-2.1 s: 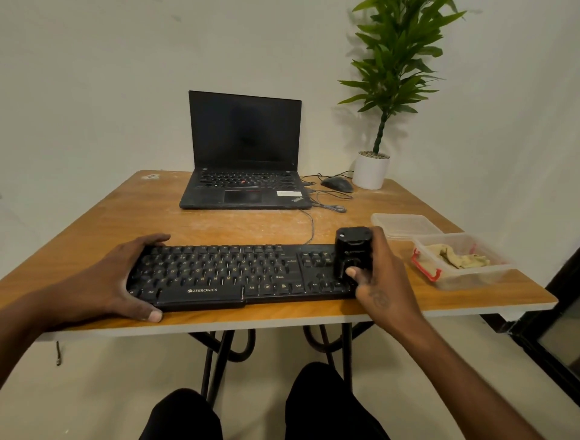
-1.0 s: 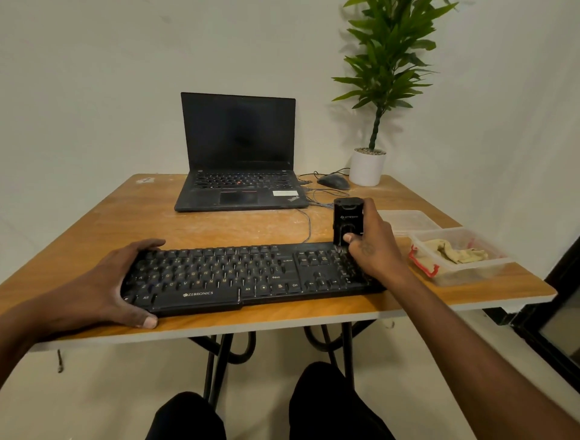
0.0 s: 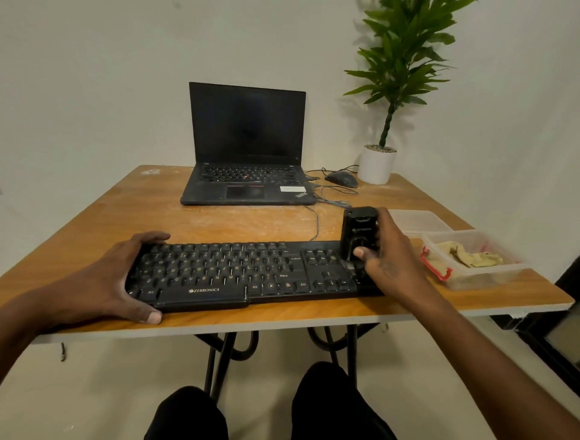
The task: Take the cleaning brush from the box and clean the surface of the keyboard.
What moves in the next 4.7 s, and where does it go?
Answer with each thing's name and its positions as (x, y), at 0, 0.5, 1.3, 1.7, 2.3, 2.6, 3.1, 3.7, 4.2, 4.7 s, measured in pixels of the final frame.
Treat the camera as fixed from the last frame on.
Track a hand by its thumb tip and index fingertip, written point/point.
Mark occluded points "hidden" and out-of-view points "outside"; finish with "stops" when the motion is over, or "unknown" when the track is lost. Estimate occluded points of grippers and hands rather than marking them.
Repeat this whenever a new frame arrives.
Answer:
black cleaning brush: (359, 233) (323, 215) (332, 221) (379, 216) (369, 216) (316, 219) (297, 223) (403, 247) (403, 244) (374, 273)
right hand: (356, 250)/(360, 218) (322, 232)/(325, 201) (333, 237)/(336, 202) (377, 230)/(382, 201) (364, 230)/(370, 201) (318, 235)/(318, 199) (300, 236)/(300, 200) (398, 259)/(406, 226) (397, 258)/(406, 225) (369, 291)/(380, 257)

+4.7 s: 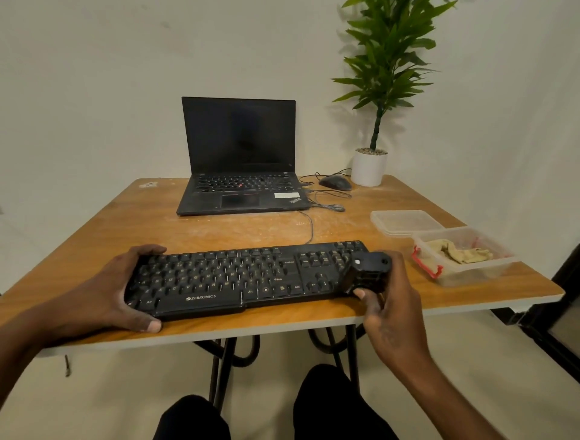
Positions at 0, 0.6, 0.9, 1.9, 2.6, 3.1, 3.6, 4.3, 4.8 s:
black cleaning brush: (364, 274) (299, 278) (260, 282) (87, 288) (141, 225) (160, 226) (210, 225) (305, 216) (352, 214)
left hand: (153, 335)/(167, 247) (157, 334)/(167, 247) (157, 331)/(166, 247) (116, 335)/(129, 242) (119, 328)/(112, 229) (122, 329)/(126, 236) (127, 330)/(137, 243) (125, 328)/(140, 244) (128, 337)/(146, 255)
right hand: (361, 291)/(369, 258) (295, 301)/(298, 259) (257, 302)/(258, 263) (92, 309)/(79, 268) (135, 239)/(141, 206) (157, 241)/(159, 210) (209, 237)/(209, 210) (305, 229)/(304, 198) (353, 227)/(350, 198)

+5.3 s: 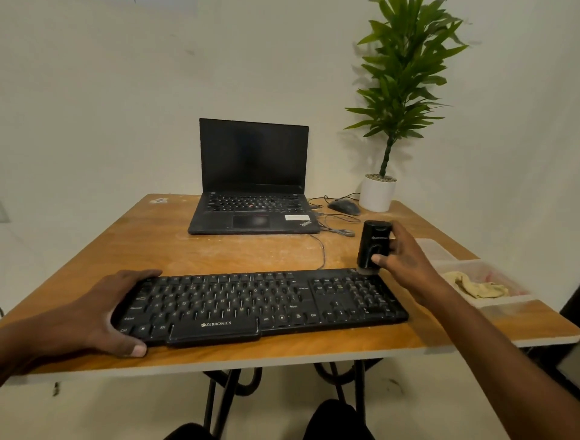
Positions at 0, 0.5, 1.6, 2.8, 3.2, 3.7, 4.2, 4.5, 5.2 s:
black cleaning brush: (373, 245) (317, 252) (137, 260) (208, 264) (265, 258) (313, 256) (360, 253) (367, 252) (349, 264)
left hand: (135, 356)/(159, 273) (139, 355)/(164, 272) (143, 354)/(155, 257) (141, 360)/(156, 262) (142, 359)/(159, 264) (143, 357)/(162, 268) (138, 357)/(161, 269) (136, 359)/(161, 271) (138, 357)/(161, 275)
right hand: (373, 257)/(374, 226) (314, 263)/(316, 229) (135, 274)/(148, 239) (208, 282)/(208, 242) (262, 273)/(263, 236) (309, 271)/(310, 230) (357, 265)/(359, 234) (363, 267)/(364, 234) (347, 278)/(349, 244)

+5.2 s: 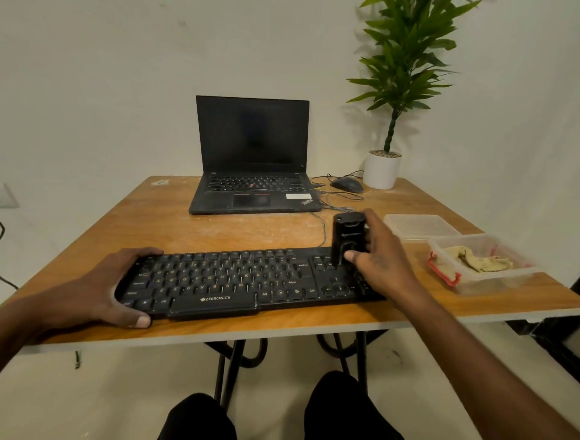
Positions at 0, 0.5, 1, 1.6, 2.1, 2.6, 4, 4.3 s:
black cleaning brush: (348, 239) (311, 241) (273, 242) (243, 240) (181, 241) (136, 246) (284, 244) (280, 246)
right hand: (346, 252)/(348, 218) (308, 253)/(311, 216) (271, 256)/(274, 219) (237, 255)/(240, 218) (177, 258)/(180, 219) (129, 267)/(133, 227) (284, 262)/(275, 223) (281, 264)/(272, 225)

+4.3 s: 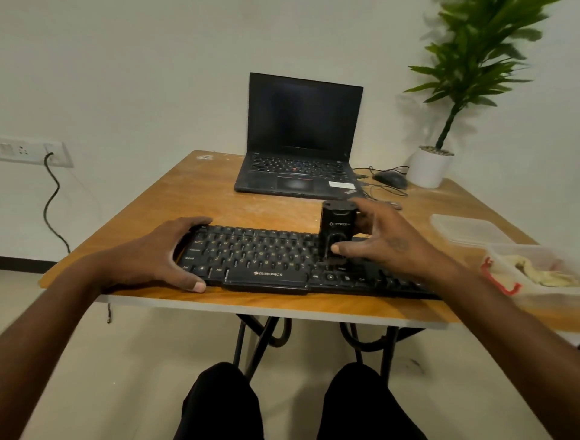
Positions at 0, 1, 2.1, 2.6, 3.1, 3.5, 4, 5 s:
black cleaning brush: (337, 231) (402, 242) (197, 226) (264, 236) (324, 243) (322, 247) (445, 250) (377, 218)
right hand: (336, 248)/(330, 209) (400, 259)/(396, 218) (194, 243)/(198, 203) (260, 253)/(257, 212) (321, 263)/(316, 221) (322, 264)/(317, 223) (441, 269)/(442, 231) (376, 231)/(383, 197)

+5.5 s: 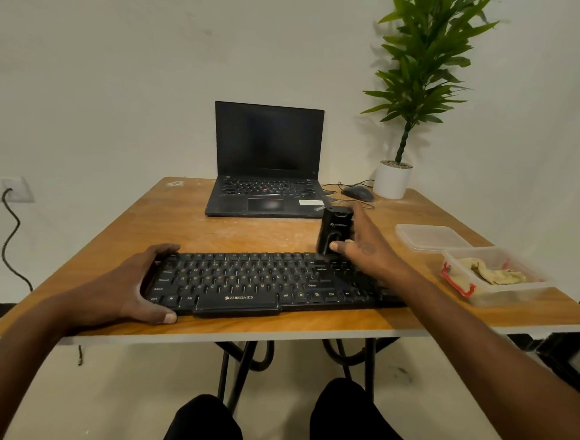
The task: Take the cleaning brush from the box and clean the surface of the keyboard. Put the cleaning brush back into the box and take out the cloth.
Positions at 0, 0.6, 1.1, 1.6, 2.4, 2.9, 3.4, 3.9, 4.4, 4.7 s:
black cleaning brush: (335, 231) (350, 231) (334, 228) (362, 233) (377, 213) (370, 217) (379, 216) (442, 220) outside (565, 306)
left hand: (169, 325)/(183, 247) (169, 325)/(183, 248) (170, 324)/(184, 245) (173, 323)/(183, 243) (351, 244)/(355, 191) (341, 252)/(346, 203) (354, 239)/(350, 189) (432, 228)/(418, 193) (491, 258)/(506, 242) (471, 263)/(476, 257)
right hand: (333, 246)/(338, 213) (342, 244)/(353, 212) (327, 240)/(336, 201) (358, 230)/(370, 216) (370, 210)/(394, 193) (358, 218)/(388, 197) (370, 214)/(392, 201) (435, 214)/(450, 212) outside (566, 291)/outside

